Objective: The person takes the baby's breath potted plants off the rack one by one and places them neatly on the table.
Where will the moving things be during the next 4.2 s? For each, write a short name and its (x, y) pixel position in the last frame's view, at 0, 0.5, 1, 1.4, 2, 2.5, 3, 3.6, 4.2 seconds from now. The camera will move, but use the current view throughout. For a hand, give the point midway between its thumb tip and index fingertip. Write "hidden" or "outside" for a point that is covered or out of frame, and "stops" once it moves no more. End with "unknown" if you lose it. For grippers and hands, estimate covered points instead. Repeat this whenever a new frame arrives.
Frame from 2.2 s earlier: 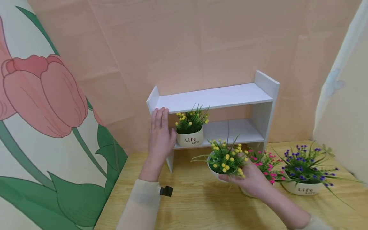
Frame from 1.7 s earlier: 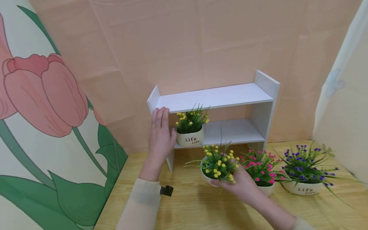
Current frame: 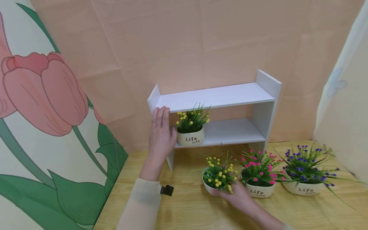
right hand: (225, 181) (231, 183) (240, 187) (242, 183) (248, 158) (252, 133) (258, 116) (263, 108) (262, 109)

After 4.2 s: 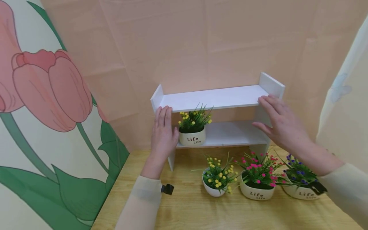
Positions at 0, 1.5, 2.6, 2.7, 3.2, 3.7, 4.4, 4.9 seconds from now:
yellow flowers in oval 'Life' pot: (193, 128) (193, 128) (193, 129) (193, 128) (193, 129) (189, 134) (181, 147) (177, 155)
left hand: (180, 118) (191, 129) (196, 128) (196, 128) (196, 130) (192, 136) (183, 147) (182, 158)

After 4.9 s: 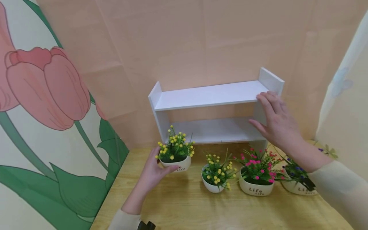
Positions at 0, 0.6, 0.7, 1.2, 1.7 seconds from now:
yellow flowers in oval 'Life' pot: (175, 153) (175, 165) (176, 167) (178, 172) (179, 175)
left hand: (181, 156) (179, 166) (180, 167) (181, 172) (182, 175)

